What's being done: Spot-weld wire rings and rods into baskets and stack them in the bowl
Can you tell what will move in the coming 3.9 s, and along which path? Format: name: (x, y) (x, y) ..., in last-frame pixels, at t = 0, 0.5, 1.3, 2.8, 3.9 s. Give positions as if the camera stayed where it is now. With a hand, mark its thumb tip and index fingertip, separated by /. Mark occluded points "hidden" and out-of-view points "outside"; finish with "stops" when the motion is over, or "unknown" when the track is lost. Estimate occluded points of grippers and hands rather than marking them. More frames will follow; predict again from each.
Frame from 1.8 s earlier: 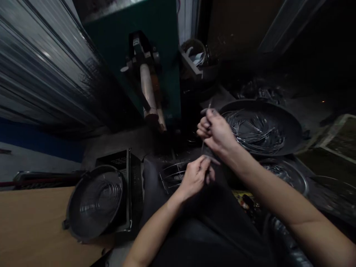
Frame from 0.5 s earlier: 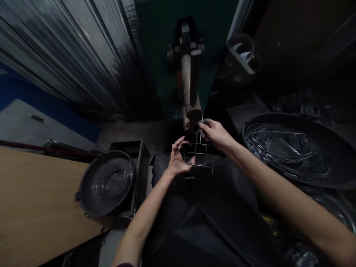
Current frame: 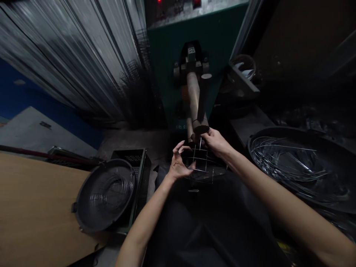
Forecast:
round wire basket: (205, 163) (200, 158) (202, 156) (203, 159) (199, 158)
curved wire rod: (200, 147) (194, 147) (203, 148) (212, 146) hidden
curved wire rod: hidden hidden hidden (328, 149) (207, 139)
left hand: (195, 162)/(184, 144) (193, 158)/(182, 138) (190, 155)/(183, 138) (231, 199)/(238, 193) (188, 153)/(180, 137)
right hand: (197, 132)/(200, 133) (194, 129)/(200, 132) (195, 127)/(196, 129) (337, 130)/(337, 139) (205, 128)/(206, 129)

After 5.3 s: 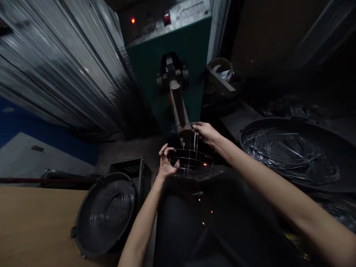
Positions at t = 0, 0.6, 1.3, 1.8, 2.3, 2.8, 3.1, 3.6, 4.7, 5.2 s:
round wire basket: (192, 160) (222, 220) (212, 208) (211, 208) (210, 209) (209, 208) (213, 208) (216, 227) (219, 203) (216, 211)
curved wire rod: (189, 145) (205, 154) (202, 164) (215, 166) (207, 167) (207, 167) (207, 166) (197, 151) (220, 159) hidden
curved wire rod: (196, 142) (210, 153) (211, 165) (223, 177) (215, 187) (228, 181) (231, 173) (230, 150) (240, 149) (276, 153)
left hand: (178, 162)/(170, 149) (189, 178)/(188, 163) (217, 168)/(222, 171) (203, 162)/(200, 155) (201, 163)/(203, 159) (203, 159)/(201, 147) (201, 207)/(203, 199) (183, 197)/(183, 211) (176, 176)/(177, 174) (265, 166)/(268, 161)
right hand: (190, 127)/(192, 127) (226, 163)/(218, 162) (211, 158)/(205, 151) (219, 204)/(215, 208) (223, 207)/(224, 213) (230, 195)/(222, 199) (232, 188)/(224, 192) (223, 161)/(220, 164) (233, 139)/(228, 151) (228, 188)/(226, 197)

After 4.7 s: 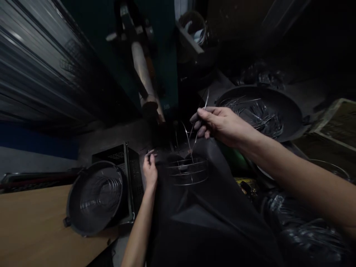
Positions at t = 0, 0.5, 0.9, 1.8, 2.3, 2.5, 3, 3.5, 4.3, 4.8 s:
round wire basket: (187, 169) (184, 178) (197, 183) (188, 173) (174, 147) (172, 143) (170, 140) (169, 139) (165, 136) (167, 135)
curved wire rod: (185, 131) hidden hidden (179, 141) (165, 126) (166, 122) (163, 124) hidden hidden hidden
curved wire rod: (201, 117) (229, 115) (235, 112) (184, 137) (173, 102) (170, 115) (171, 113) (171, 119) hidden hidden
left hand: (153, 154)/(155, 152) (216, 128)/(221, 124) (230, 119)/(226, 121) (180, 179)/(169, 164) (167, 149)/(152, 139) (164, 146)/(150, 135) (161, 143)/(146, 132) (159, 142)/(147, 132) (157, 138)/(145, 128) (156, 137)/(140, 124)
right hand: (194, 107)/(192, 121) (194, 155)/(193, 163) (285, 140)/(313, 102) (179, 139)/(179, 138) (165, 104)/(171, 109) (161, 102)/(166, 107) (155, 108)/(161, 110) (155, 109)/(160, 109) (150, 105)/(159, 108) (155, 107)/(159, 108)

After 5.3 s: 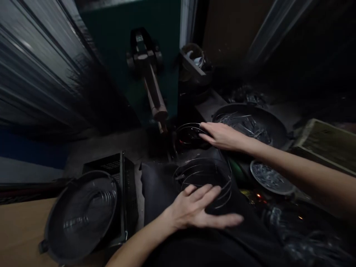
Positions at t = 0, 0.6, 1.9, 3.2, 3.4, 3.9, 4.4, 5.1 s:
round wire basket: (205, 182) (192, 190) (194, 185) (180, 154) (177, 150) (172, 145) (171, 143) (167, 147)
curved wire rod: (186, 126) hidden (184, 151) (170, 136) (167, 138) hidden hidden hidden
curved wire rod: (192, 125) (184, 152) (191, 152) (175, 124) (172, 127) (166, 137) (172, 137) (169, 137)
left hand: (210, 203)/(220, 199) (191, 161)/(195, 158) (193, 147)/(192, 149) (174, 158)/(163, 146) (170, 154)/(157, 142) (164, 147)/(150, 135) (163, 145)/(149, 133) (156, 147)/(142, 138)
right hand: (200, 132)/(201, 131) (178, 141)/(177, 141) (195, 153)/(189, 143) (171, 131)/(176, 132) (166, 127)/(172, 128) (161, 124)/(168, 122) (165, 120)/(170, 120) (158, 116)/(165, 118)

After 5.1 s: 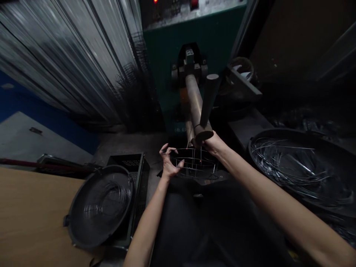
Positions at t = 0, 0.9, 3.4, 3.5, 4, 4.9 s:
round wire basket: (196, 163) (196, 162) outside outside outside outside
curved wire rod: hidden hidden (240, 197) (240, 197) (238, 200) (210, 166)
curved wire rod: (201, 154) (202, 150) (246, 200) (246, 200) (243, 202) (215, 167)

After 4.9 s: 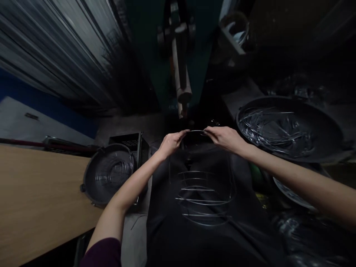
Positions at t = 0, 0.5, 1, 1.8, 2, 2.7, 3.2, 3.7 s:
round wire basket: (204, 197) (199, 195) (198, 184) (203, 181) (202, 174) (204, 165) (114, 169) (183, 162)
curved wire rod: (195, 131) (184, 125) (182, 118) (193, 131) (197, 132) (204, 141) (90, 142) (149, 140)
curved wire rod: (199, 131) (188, 125) (186, 117) (198, 129) (203, 130) (213, 142) (97, 138) (155, 141)
left hand: (185, 136)/(190, 131) (177, 129)/(181, 125) (175, 122)/(179, 118) (180, 133)/(182, 140) (188, 145)/(189, 148) (210, 160)/(205, 161) (86, 161)/(93, 161) (159, 167)/(158, 164)
right hand: (206, 134)/(204, 133) (201, 127)/(191, 123) (197, 119)/(191, 118) (203, 130)/(207, 129) (213, 139)/(216, 134) (206, 176)/(200, 175) unknown

